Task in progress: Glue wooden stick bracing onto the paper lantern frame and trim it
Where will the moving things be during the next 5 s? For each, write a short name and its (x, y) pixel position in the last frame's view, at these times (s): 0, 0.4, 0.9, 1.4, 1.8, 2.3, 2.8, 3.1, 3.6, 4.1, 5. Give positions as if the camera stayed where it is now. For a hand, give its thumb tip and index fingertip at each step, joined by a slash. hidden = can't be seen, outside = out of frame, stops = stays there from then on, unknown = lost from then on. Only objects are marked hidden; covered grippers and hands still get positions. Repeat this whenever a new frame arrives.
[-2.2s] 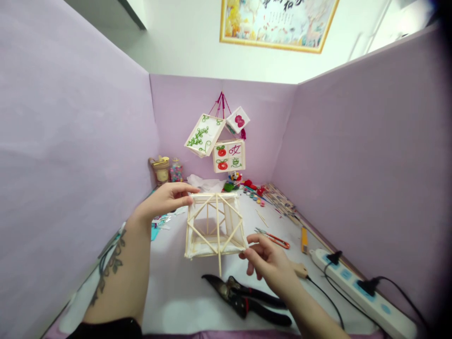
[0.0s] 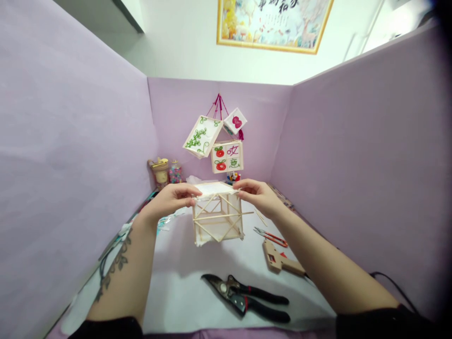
wood-framed paper lantern: (218, 214) (219, 219) (218, 215) (230, 219) (234, 226) (236, 227) (236, 228) (236, 229) (236, 229) (233, 225) (230, 225)
black pruning shears: (240, 296) (240, 296) (239, 294) (320, 266) (324, 257) (322, 249) (321, 248) (321, 248) (321, 243) (310, 236) (301, 246)
left hand: (199, 201)/(200, 196) (199, 203)/(200, 199) (199, 199)/(200, 196) (224, 202)/(225, 198) (239, 212)/(241, 209) (242, 215)/(245, 212) (244, 217)/(246, 214) (245, 219)/(248, 216) (250, 225)/(252, 221) (248, 224)/(249, 222) (245, 231)/(244, 232)
right hand: (236, 193)/(234, 190) (256, 203)/(251, 195) (259, 317)/(252, 304) (316, 283)/(321, 293) (324, 277)/(326, 274) (326, 265)/(335, 266) (325, 265)/(336, 265) (325, 262)/(337, 265) (327, 259)/(335, 258) (310, 250)/(317, 249) (299, 259)/(306, 259)

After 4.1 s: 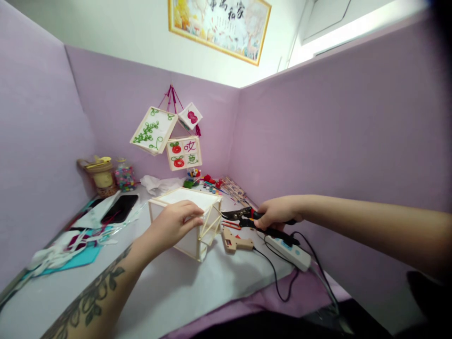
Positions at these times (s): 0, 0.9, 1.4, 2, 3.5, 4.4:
wood-framed paper lantern: (189, 222) (185, 223) (179, 219) (164, 205) stops
black pruning shears: (253, 218) (248, 228) (249, 207) (195, 281) (191, 279) (191, 279)
left hand: (203, 218)/(204, 217) (201, 226)/(200, 228) (195, 217)/(192, 217) (152, 190)/(150, 189) (142, 193)/(141, 192) (140, 190)/(137, 187)
right hand: (254, 230)/(259, 227) (248, 239)/(253, 237) (245, 215)/(251, 218) (199, 308)/(201, 276) (196, 182)/(194, 186) (288, 265)/(290, 274)

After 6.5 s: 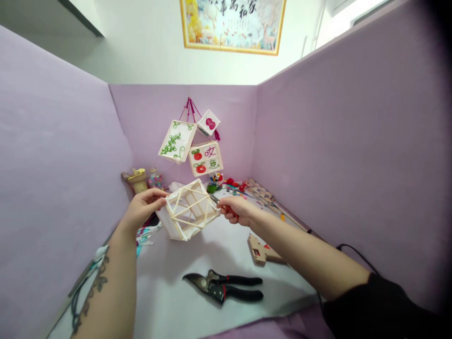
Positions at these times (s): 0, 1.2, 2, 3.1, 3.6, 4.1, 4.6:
small red thread snips: (220, 203) (229, 207) (217, 219) (225, 229) (219, 225) stops
right hand: (219, 207)/(221, 207) (229, 210)/(232, 211) (220, 219)/(224, 225) (228, 231)/(230, 234) (219, 225)/(221, 230) stops

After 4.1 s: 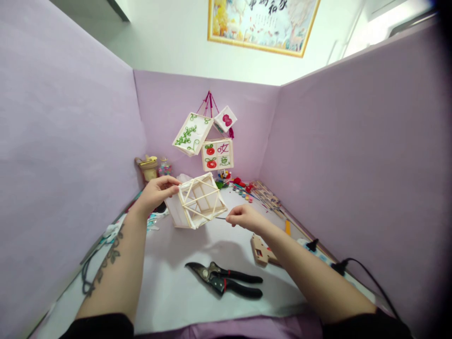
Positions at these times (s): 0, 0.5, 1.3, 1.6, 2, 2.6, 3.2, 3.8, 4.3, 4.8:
small red thread snips: (227, 219) (227, 218) (246, 228) (248, 230) (254, 236) stops
right hand: (227, 220)/(228, 224) (226, 219)/(229, 223) (245, 222)/(244, 221) (221, 211)/(220, 212) (261, 186)/(259, 190) (218, 216)/(220, 218) (216, 212)/(217, 219) (238, 197)/(236, 202) (209, 223)/(207, 222) (212, 216)/(212, 224)

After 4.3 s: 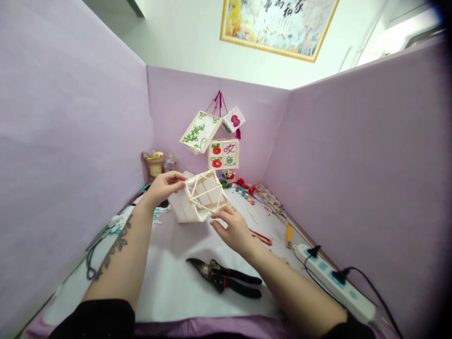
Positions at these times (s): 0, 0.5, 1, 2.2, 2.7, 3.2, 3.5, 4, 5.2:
black pruning shears: (220, 277) (220, 277) (220, 277) (220, 277) (220, 277) (220, 277) (220, 277) (244, 259) hidden
beige hot glue gun: hidden hidden hidden (265, 244) (269, 210) (255, 216) (257, 219) stops
right hand: (213, 220)/(211, 220) (217, 214)/(216, 221) (220, 228)/(221, 227) (273, 254)/(263, 240) (260, 212)/(261, 209) (253, 208)/(253, 208) (236, 261)/(230, 242) (253, 270)/(244, 258) (206, 212)/(206, 230)

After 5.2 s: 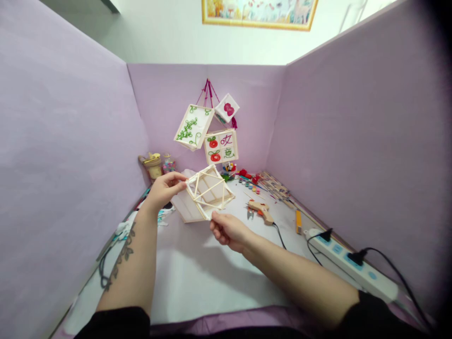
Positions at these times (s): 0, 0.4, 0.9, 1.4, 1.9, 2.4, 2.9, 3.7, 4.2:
black pruning shears: hidden (258, 253) (260, 203) (249, 199) (237, 194) stops
left hand: (189, 184)/(187, 182) (185, 184)/(184, 181) (185, 183)/(184, 180) (182, 182)/(182, 181) (182, 183)/(182, 180) (182, 183)/(181, 180) stops
right hand: (209, 210)/(211, 228) (264, 254)/(259, 238) (262, 213)/(257, 204) unknown

